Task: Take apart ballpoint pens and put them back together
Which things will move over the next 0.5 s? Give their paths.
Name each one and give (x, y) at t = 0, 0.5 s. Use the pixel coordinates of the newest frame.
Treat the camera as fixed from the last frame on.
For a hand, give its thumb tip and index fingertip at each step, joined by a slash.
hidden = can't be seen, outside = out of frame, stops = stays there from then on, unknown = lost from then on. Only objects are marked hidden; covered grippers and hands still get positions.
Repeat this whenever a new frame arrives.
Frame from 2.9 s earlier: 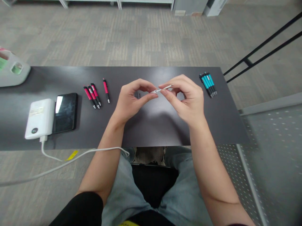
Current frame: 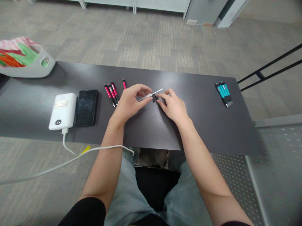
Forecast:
right hand: (158, 101)/(155, 96) (172, 86)/(174, 86)

